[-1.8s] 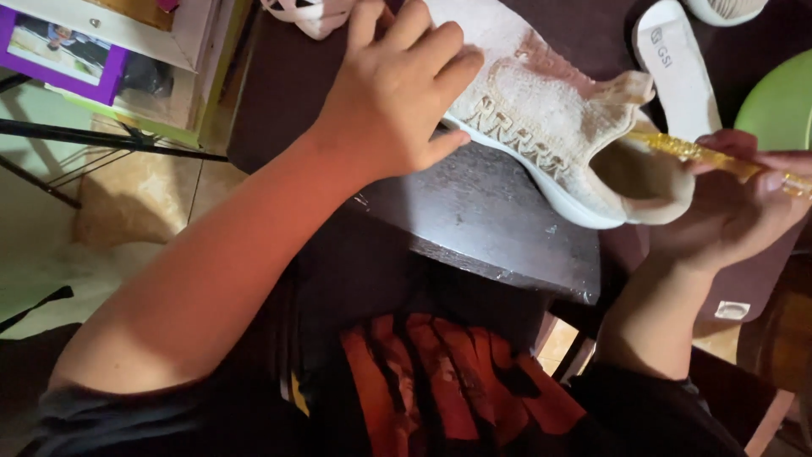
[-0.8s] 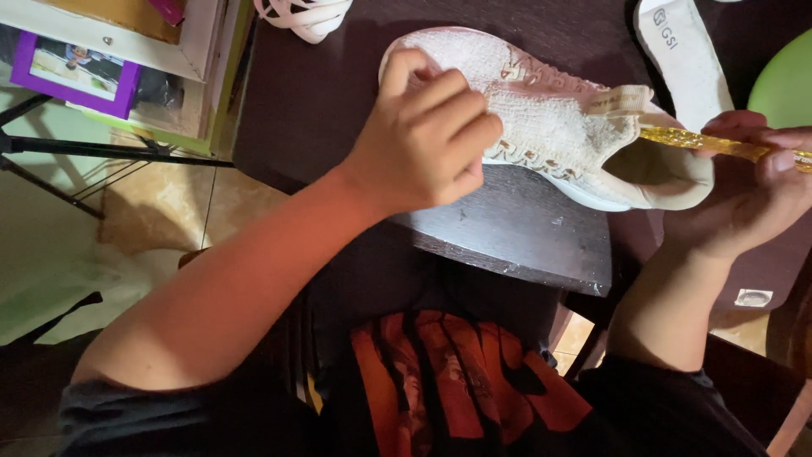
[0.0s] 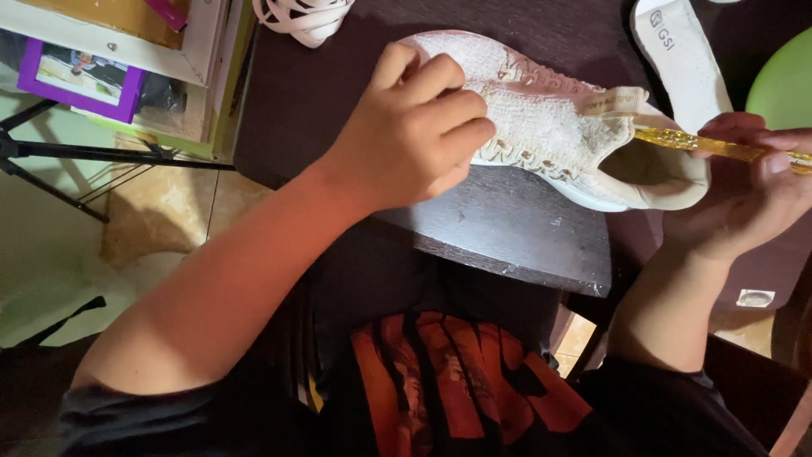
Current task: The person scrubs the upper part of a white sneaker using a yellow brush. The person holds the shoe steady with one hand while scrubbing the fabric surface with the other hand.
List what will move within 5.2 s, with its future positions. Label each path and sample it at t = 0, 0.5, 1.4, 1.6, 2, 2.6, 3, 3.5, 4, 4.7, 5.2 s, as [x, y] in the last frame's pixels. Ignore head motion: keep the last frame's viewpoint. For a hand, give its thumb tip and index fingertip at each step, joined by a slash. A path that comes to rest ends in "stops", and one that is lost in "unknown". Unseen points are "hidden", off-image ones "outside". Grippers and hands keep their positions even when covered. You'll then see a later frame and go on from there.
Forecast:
white knit sneaker: [540, 127] [540, 128] [536, 124] [537, 123] [542, 126] [545, 125] [550, 122] [540, 127] [550, 141] [561, 136] [559, 139]
yellow toothbrush: [716, 147] [713, 144] [712, 147] [709, 146] [714, 147] [708, 145] [709, 147] [671, 181] [743, 176] [786, 185] [671, 189]
left hand: [461, 114]/[467, 133] [492, 134]/[470, 151] [464, 98]/[464, 127] [471, 95]/[466, 125] [468, 125]/[476, 141] [456, 133]/[481, 110] [472, 134]/[488, 127] [485, 164]/[502, 82] [494, 180]/[544, 115] [504, 181]/[559, 130] [511, 180]/[559, 129]
right hand: [772, 159]/[758, 146] [769, 156]/[753, 144] [759, 159]/[747, 147] [758, 158]/[745, 148] [759, 151]/[753, 140] [752, 154]/[745, 144] [749, 156]/[743, 147] [736, 193]/[740, 185] [748, 187]/[745, 169] [784, 193]/[792, 194] [736, 175]/[763, 162]

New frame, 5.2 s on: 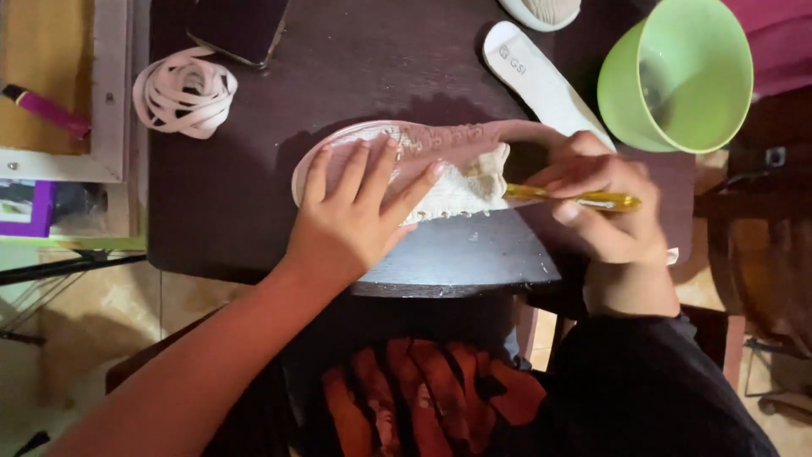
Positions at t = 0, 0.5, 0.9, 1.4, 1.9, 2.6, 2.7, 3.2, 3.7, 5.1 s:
yellow toothbrush: [546, 193] [594, 156] [614, 142] [623, 142] [753, 89] [715, 99] [660, 150] [655, 168] [541, 188] [557, 189]
left hand: [419, 214]/[436, 167] [418, 212]/[436, 170] [416, 208]/[433, 173] [416, 202]/[435, 171] [412, 218]/[433, 168] [405, 227]/[424, 163] [404, 233]/[408, 151] [400, 231]/[404, 148] [403, 229]/[408, 150] [413, 207]/[447, 186]
right hand: [588, 172]/[603, 158] [623, 151]/[639, 138] [643, 134]/[659, 139] [658, 128]/[644, 144] [738, 106]/[745, 82] [789, 111]/[786, 100] [743, 131]/[754, 116] [720, 161]/[708, 156] [581, 193]/[580, 184] [596, 195]/[600, 185]

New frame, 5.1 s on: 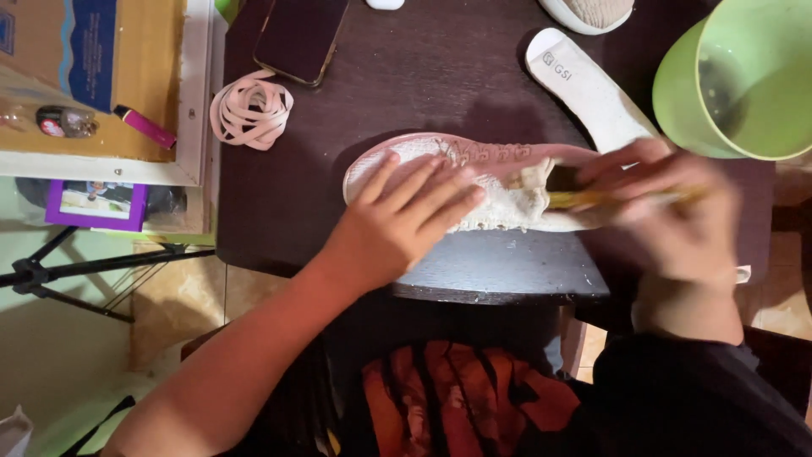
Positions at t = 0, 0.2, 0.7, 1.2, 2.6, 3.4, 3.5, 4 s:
yellow toothbrush: [596, 198] [662, 187] [656, 183] [589, 210] [656, 168] [646, 186] [656, 200] [635, 169]
left hand: [448, 212]/[480, 192] [432, 233]/[464, 178] [442, 224]/[460, 170] [454, 217]/[481, 192] [302, 137]/[354, 171] [420, 250]/[425, 163] [415, 248]/[425, 164] [419, 244]/[432, 164]
right hand: [638, 205]/[643, 194] [682, 203]/[670, 186] [686, 190]/[686, 177] [639, 227]/[614, 210] [722, 158]/[710, 166] [676, 192]/[684, 184] [693, 204]/[697, 195] [669, 160]/[683, 154]

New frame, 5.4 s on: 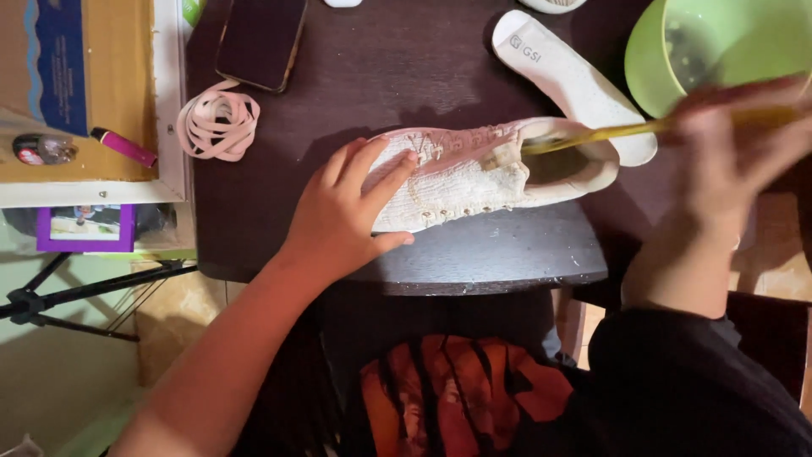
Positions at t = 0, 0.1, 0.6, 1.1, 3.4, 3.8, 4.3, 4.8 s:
white knit sneaker: [469, 173] [470, 172] [447, 184] [447, 187] [454, 175] [462, 160] [443, 172] [410, 162]
yellow toothbrush: [653, 126] [667, 120] [650, 127] [620, 129] [652, 174] [694, 110] [640, 118] [616, 206]
left hand: [403, 241]/[412, 160] [405, 241]/[413, 159] [366, 233]/[390, 178] [359, 219]/[386, 183] [414, 228]/[425, 156] [425, 221]/[431, 151] [401, 213]/[418, 167] [455, 254]/[458, 194]
right hand: [704, 105]/[704, 119] [710, 97]/[731, 95] [676, 95]/[673, 110] [651, 105]/[653, 114] [748, 165]/[685, 165] [671, 81]/[684, 76] [649, 67]/[658, 113] [615, 197]/[633, 219]

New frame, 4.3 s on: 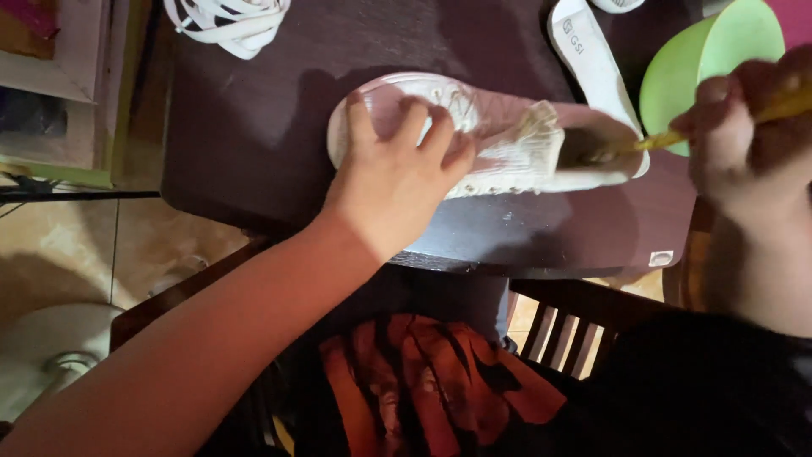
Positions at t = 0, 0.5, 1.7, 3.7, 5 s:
white knit sneaker: [488, 142] [461, 123] [459, 123] [460, 131] [455, 125]
yellow toothbrush: [691, 133] [684, 211] [687, 250] [649, 224] [645, 194]
left hand: [428, 178]/[462, 131] [476, 233]/[517, 169] [475, 218]/[490, 185] [477, 214]/[522, 125] [473, 217]/[517, 126]
right hand: [723, 85]/[707, 132] [690, 203]/[693, 227] [645, 264]/[628, 235] [633, 224]/[642, 241] [795, 245]/[663, 223]

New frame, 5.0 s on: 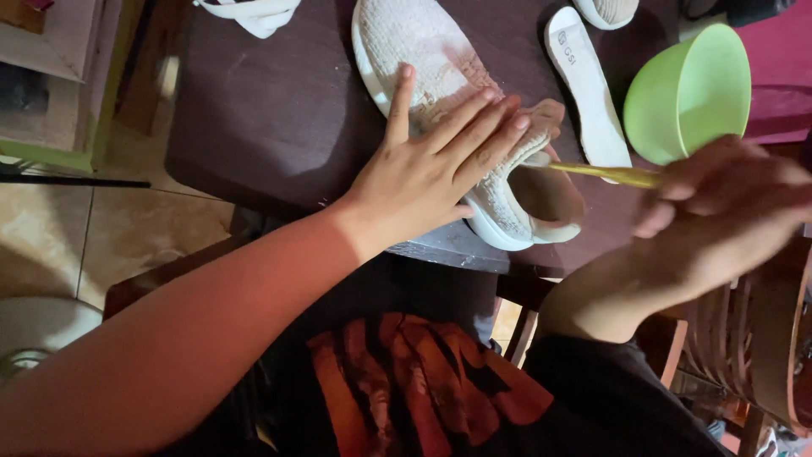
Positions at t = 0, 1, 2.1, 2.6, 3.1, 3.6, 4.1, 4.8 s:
white knit sneaker: [464, 117] [454, 126] [457, 157] [467, 172] [465, 182] [470, 186] [490, 174] [490, 174]
yellow toothbrush: [647, 179] [614, 181] [657, 209] [622, 219] [627, 201] [672, 198] [659, 191] [641, 209]
left hand: [475, 208]/[526, 118] [486, 176]/[527, 137] [482, 156]/[540, 159] [484, 236]/[536, 179] [493, 244]/[517, 154] [487, 217]/[519, 168] [495, 347]/[502, 348] [443, 372]/[439, 363]
right hand: [784, 217]/[661, 209] [697, 202]/[653, 175] [786, 205]/[735, 249] [642, 194]/[611, 206] [706, 193]/[610, 218] [787, 199]/[696, 229] [764, 202]/[680, 221] [690, 214]/[629, 223]

